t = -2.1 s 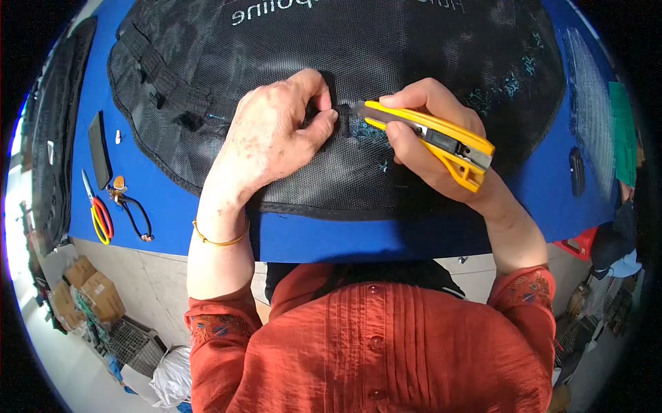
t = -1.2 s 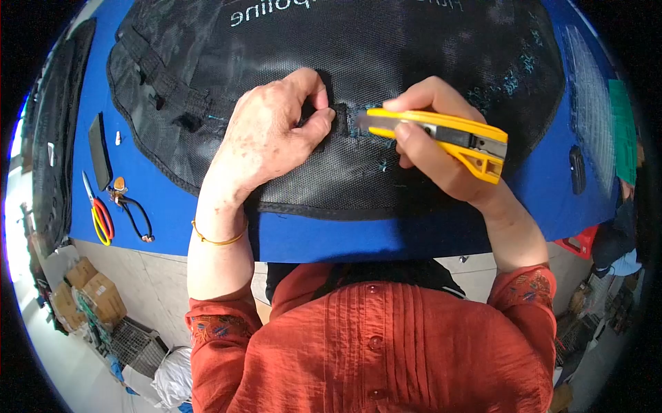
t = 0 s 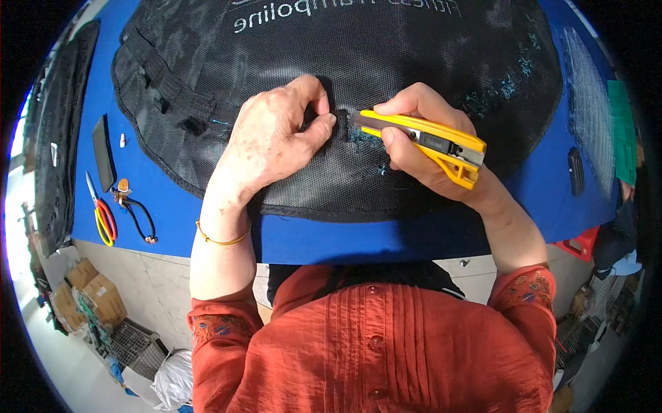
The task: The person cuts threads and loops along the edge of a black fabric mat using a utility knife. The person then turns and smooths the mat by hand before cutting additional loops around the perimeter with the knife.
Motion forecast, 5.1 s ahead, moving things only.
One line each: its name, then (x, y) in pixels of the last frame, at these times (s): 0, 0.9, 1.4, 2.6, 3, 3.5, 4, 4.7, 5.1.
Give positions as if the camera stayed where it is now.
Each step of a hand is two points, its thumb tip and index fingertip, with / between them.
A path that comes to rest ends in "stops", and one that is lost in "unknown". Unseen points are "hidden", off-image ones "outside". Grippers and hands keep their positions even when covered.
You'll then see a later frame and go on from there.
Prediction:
right hand: (387, 137)/(389, 120) (395, 140)/(395, 129) (389, 129)/(391, 106) (388, 143)/(390, 125) (394, 140)/(396, 128) (391, 141)/(391, 127) (392, 143)/(389, 126) (394, 141)/(393, 128) (393, 144)/(393, 131)

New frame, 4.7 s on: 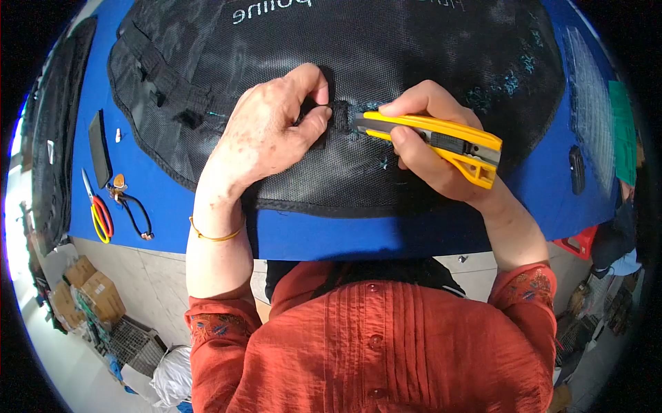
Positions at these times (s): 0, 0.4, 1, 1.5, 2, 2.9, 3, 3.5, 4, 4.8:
yellow utility knife: (439, 139) (433, 143) (432, 139) (431, 145) (433, 146) (439, 102) stops
left hand: (323, 112)/(313, 101) (324, 111)/(315, 102) (326, 111)/(316, 101) (325, 110)/(316, 101) (325, 110)/(316, 101) (323, 113)/(317, 99) (324, 114)/(318, 100) (323, 111)/(318, 95) (336, 114)/(316, 94) (344, 126)/(330, 104)
right hand: (396, 134)/(395, 121) (395, 137)/(395, 123) (393, 133)/(393, 115) (391, 139)/(392, 125) (394, 143)/(393, 130) (409, 96)/(402, 74) (410, 99)/(403, 75) (412, 100)/(403, 81) (415, 102)/(405, 72) (415, 109)/(419, 69)

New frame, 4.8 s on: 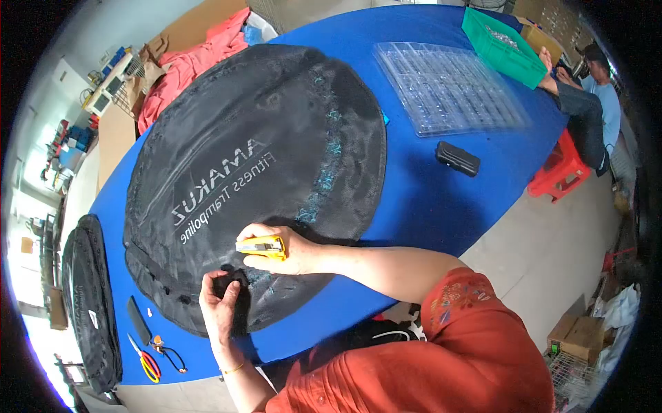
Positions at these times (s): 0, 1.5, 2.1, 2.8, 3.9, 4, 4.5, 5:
yellow utility knife: (262, 247) (265, 263) (265, 264) (264, 273) stops
right hand: (246, 262)/(241, 242) (251, 273)/(244, 258) (251, 273)/(246, 261) (251, 278)/(242, 266) (255, 279)/(244, 270) stops

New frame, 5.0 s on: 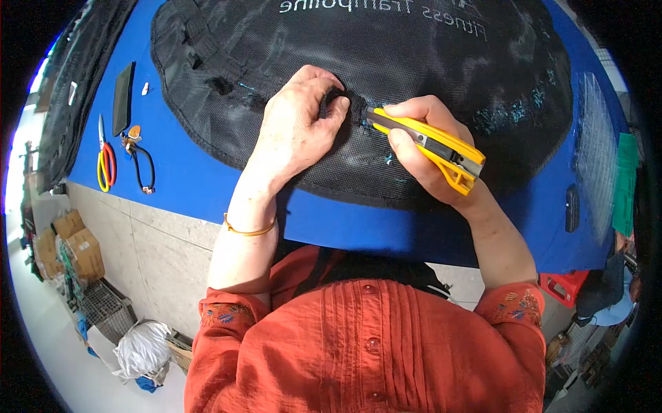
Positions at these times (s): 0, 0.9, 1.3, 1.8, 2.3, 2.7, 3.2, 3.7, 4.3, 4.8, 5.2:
yellow utility knife: (430, 145) (430, 147) (429, 151) (427, 146) (424, 163) (440, 143) (439, 142) (434, 140) (419, 163) (432, 147) (423, 151)
right hand: (397, 133)/(398, 115) (394, 133)/(395, 117) (391, 141)/(395, 123) (390, 136)/(394, 115) (385, 152)/(389, 134) (400, 137)/(401, 121) (397, 152)/(398, 141) (389, 133)/(395, 117) (380, 152)/(389, 125) (391, 136)/(399, 115) (382, 141)/(392, 119)

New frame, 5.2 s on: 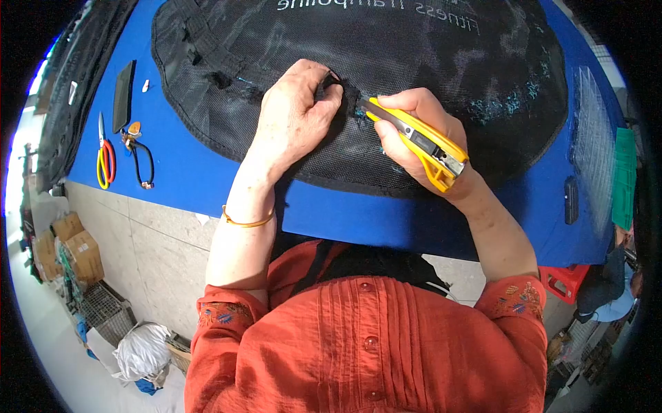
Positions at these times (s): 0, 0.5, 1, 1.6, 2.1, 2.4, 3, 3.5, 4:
yellow utility knife: (419, 138) (424, 130) (427, 129) (429, 131) (422, 128) (428, 121) (422, 126) stops
right hand: (379, 130)/(387, 108) (383, 121)/(393, 97) (386, 121)/(393, 100) (385, 124)/(392, 103) (383, 121)/(389, 101) (386, 115)/(394, 96) (383, 120)/(391, 99) (383, 118)/(391, 99) (386, 125)/(391, 108)

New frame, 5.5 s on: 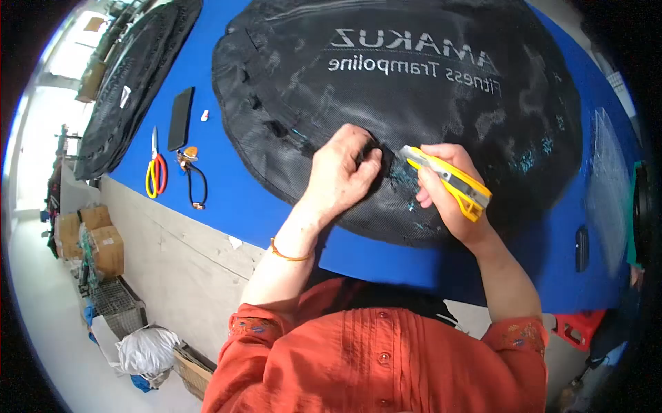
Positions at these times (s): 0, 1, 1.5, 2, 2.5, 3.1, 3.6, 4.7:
black webbing strap: (370, 148) (368, 142) (364, 142) (367, 141) (361, 136) (350, 142) (350, 140) (372, 148)
left hand: (376, 154)/(370, 142) (374, 147)/(363, 144) (369, 147)/(357, 146) (372, 147)/(361, 145) (367, 141)/(358, 137) (347, 132)/(341, 133) (341, 132)/(335, 130) (361, 141)/(356, 139)

